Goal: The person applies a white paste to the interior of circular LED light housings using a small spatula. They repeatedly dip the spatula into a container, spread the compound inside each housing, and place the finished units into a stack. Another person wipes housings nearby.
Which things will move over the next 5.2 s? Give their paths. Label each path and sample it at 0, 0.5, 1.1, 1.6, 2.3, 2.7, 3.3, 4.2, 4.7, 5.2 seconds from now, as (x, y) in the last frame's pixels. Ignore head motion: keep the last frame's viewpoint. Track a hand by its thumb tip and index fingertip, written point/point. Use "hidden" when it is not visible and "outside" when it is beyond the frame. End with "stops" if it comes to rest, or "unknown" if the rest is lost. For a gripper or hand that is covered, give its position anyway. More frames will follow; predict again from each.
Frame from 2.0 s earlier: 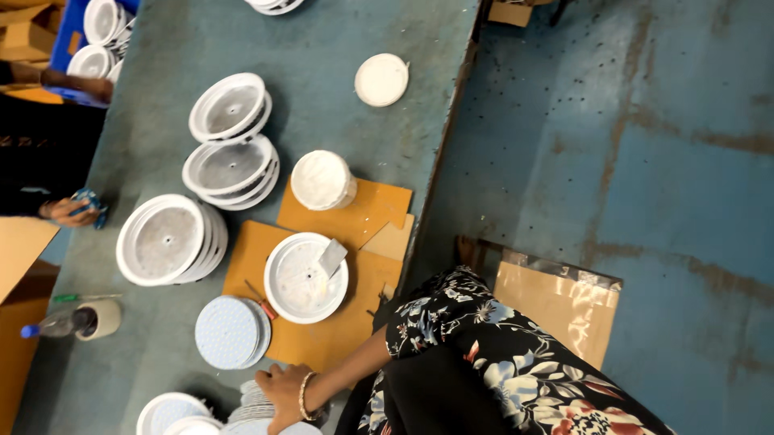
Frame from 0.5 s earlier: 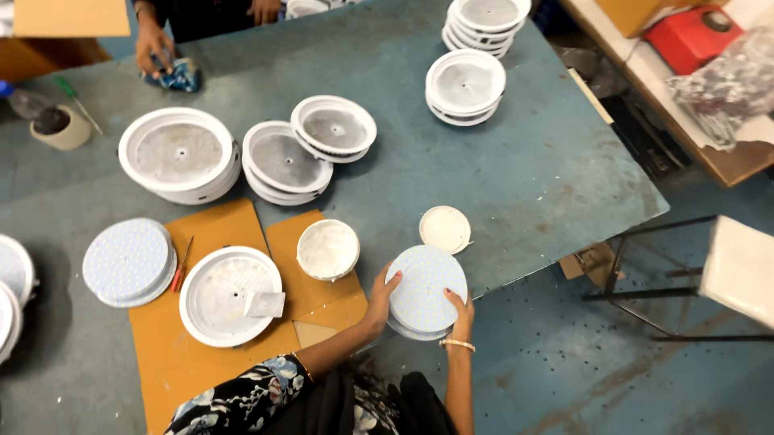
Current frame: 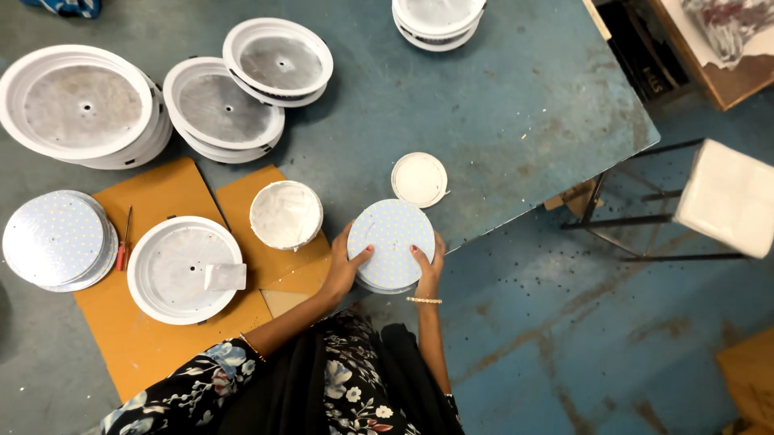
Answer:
stack of round LED boards: (391, 244) (394, 247) (394, 249) (396, 256) (391, 240) (396, 226) (379, 225) stops
white round light housing: (185, 269) (185, 269) (185, 269) (185, 269) (185, 269) (185, 269) (185, 269) (228, 268) (217, 276) (200, 270)
small flat spatula: (226, 277) (226, 277) (226, 277) (226, 277) (226, 277) (226, 277) (226, 280) (227, 286) (217, 291) (271, 229)
left hand: (371, 249)/(354, 223) (373, 255)/(357, 227) (376, 267)/(356, 231) (381, 273)/(353, 238) (383, 259)/(346, 233) (392, 248)/(349, 224) (247, 275)/(249, 253) (161, 255)/(165, 244) (165, 239)/(185, 238) (134, 254)/(152, 248)
right hand: (415, 249)/(428, 232) (419, 250)/(430, 231) (424, 248)/(432, 234) (436, 257)/(428, 262) (427, 223)/(427, 230) (420, 219)/(442, 202) (373, 242)/(373, 233) (246, 270)/(267, 273) (240, 273)/(251, 272) (287, 231)/(278, 220)

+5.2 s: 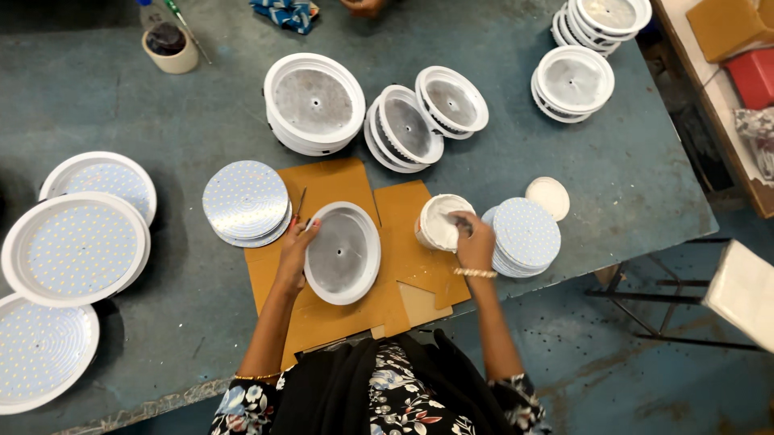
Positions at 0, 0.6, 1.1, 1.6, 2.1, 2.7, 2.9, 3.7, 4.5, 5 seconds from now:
small flat spatula: (457, 222) (439, 228) (453, 214) (456, 214) (379, 231) (355, 259) (370, 248) (355, 234) (364, 249) (360, 274)
left hand: (317, 225)/(320, 225) (309, 224)/(305, 221) (307, 225)/(302, 222) (308, 224)/(301, 224) (314, 227)/(310, 233) (314, 233)/(310, 237) (324, 239)/(317, 243) (335, 232)/(328, 239) (326, 212)/(326, 228) (336, 229)/(328, 241)
right hand: (454, 228)/(447, 218) (441, 229)/(435, 222) (450, 216)/(450, 203) (452, 215)/(460, 206) (382, 237)/(378, 222) (364, 270)/(359, 255) (377, 242)/(377, 251) (356, 242)/(349, 224) (372, 259)/(364, 244) (355, 275)/(353, 273)

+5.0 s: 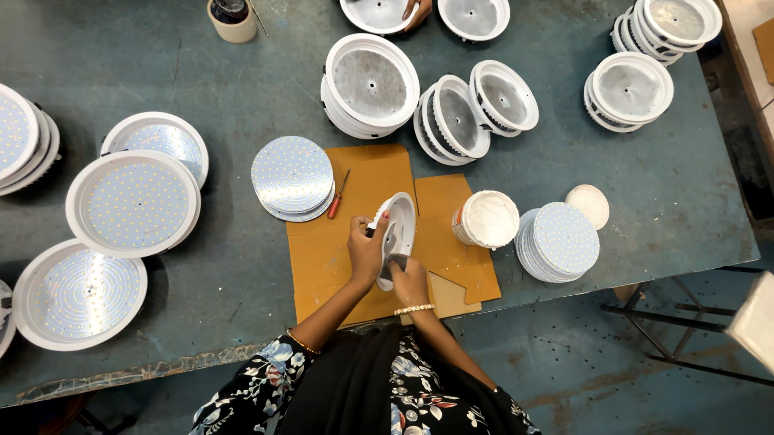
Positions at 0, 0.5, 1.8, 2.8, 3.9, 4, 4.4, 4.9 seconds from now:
small flat spatula: (397, 262) (409, 244) (503, 233) (402, 222) (414, 227) (411, 228) (413, 260) (391, 251)
right hand: (392, 263)/(390, 260) (407, 246)/(405, 237) (496, 234)/(493, 222) (399, 227)/(394, 216) (411, 234)/(405, 224) (412, 232)/(406, 221) (412, 265)/(406, 254) (386, 250)/(384, 251)

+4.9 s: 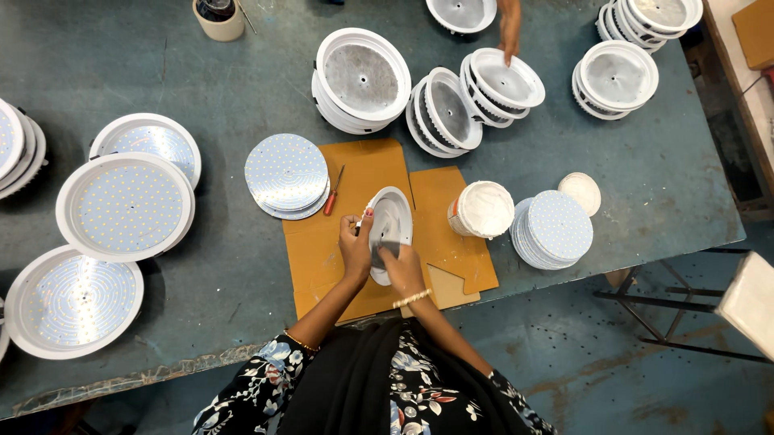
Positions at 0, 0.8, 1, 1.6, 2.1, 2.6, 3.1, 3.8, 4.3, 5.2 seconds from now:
white round light housing: (388, 234) (389, 232) (387, 236) (388, 236) (388, 236) (390, 237) (389, 240) (391, 240) (392, 241) (378, 247)
small flat spatula: (388, 249) (375, 253) (401, 219) (404, 243) (394, 234) (381, 214) (405, 226) (387, 234) (406, 248) (518, 213)
left hand: (369, 214)/(363, 226) (358, 203)/(362, 218) (362, 204)/(366, 219) (360, 199)/(363, 216) (362, 206)/(363, 219) (366, 209)/(363, 223) (364, 210)/(365, 223) (361, 216)/(363, 226) (360, 217)/(362, 227) (332, 190)/(278, 157)
right hand: (384, 248)/(381, 249) (382, 254)/(370, 240) (395, 222)/(389, 212) (406, 247)/(394, 235) (398, 239)/(396, 223) (386, 224)/(381, 212) (411, 233)/(406, 221) (389, 244)/(385, 227) (402, 253)/(402, 245) (515, 217)/(520, 207)

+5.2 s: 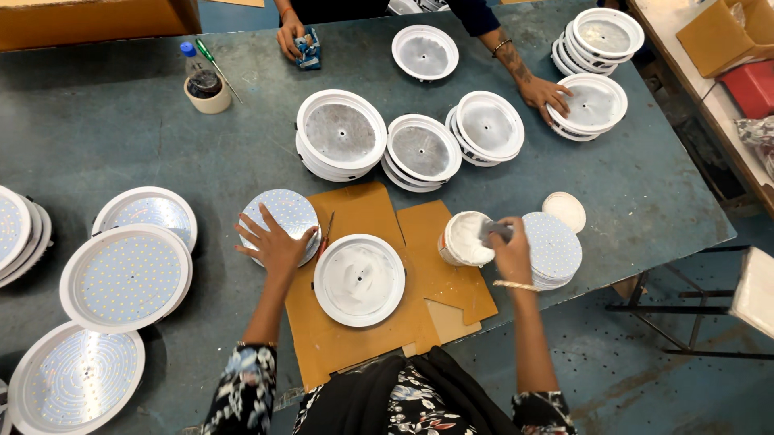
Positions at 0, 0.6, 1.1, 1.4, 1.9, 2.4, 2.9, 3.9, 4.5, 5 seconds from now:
small flat spatula: (493, 232) (516, 240) (517, 241) (513, 243) (509, 237) (506, 234) (493, 238) (485, 240) (443, 233) (392, 265)
round LED board with metal back: (278, 225) (280, 222) (277, 217) (294, 224) (311, 258) (308, 269) (321, 252) (335, 248) (397, 254) (387, 269)
left hand: (315, 231)/(260, 206) (323, 230)/(271, 203) (315, 216)/(260, 196) (271, 216)/(291, 203) (249, 266)/(314, 224) (244, 285)/(291, 246) (271, 255)/(309, 226) (288, 243)/(323, 225) (355, 243)/(395, 230) (346, 262)/(377, 247)
right hand: (491, 237)/(495, 226) (513, 242)/(514, 237) (518, 244)/(518, 238) (512, 245)/(513, 239) (506, 241)/(507, 228) (504, 238)/(505, 225) (492, 242)/(492, 232) (483, 240)/(490, 234) (449, 241)/(444, 223) (401, 292)/(390, 263)

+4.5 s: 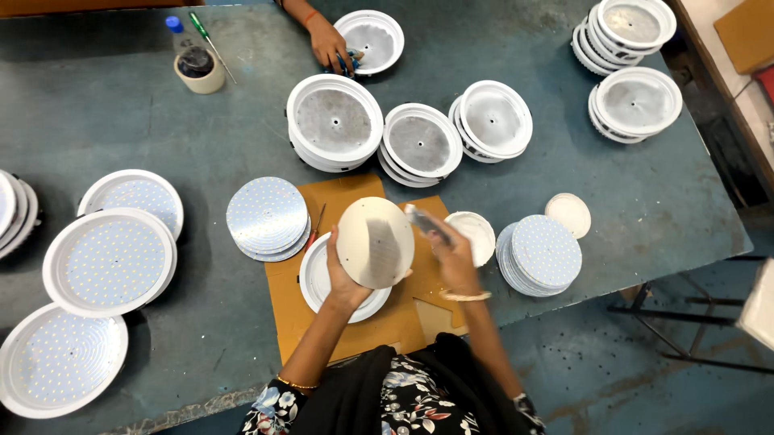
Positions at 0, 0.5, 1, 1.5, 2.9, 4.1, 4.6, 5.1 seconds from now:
small flat spatula: (426, 224) (366, 254) (382, 236) (368, 257) (368, 271) (343, 277) (319, 309) (346, 328)
round LED board with metal back: (375, 243) (361, 259) (344, 268) (350, 263) (335, 246) (333, 251) (327, 258) (333, 272)
left hand: (329, 230)/(374, 218) (317, 249)/(352, 235) (319, 266)/(342, 244) (332, 254)/(353, 240) (313, 241)/(340, 218) (306, 254)/(334, 240) (282, 243)/(326, 231) (282, 242)/(331, 234)
right hand: (431, 232)/(427, 213) (374, 283)/(363, 252) (378, 235)/(374, 232) (359, 260)/(356, 240) (358, 274)/(359, 262) (338, 277)/(337, 264) (333, 307)/(314, 290) (354, 322)/(327, 311)

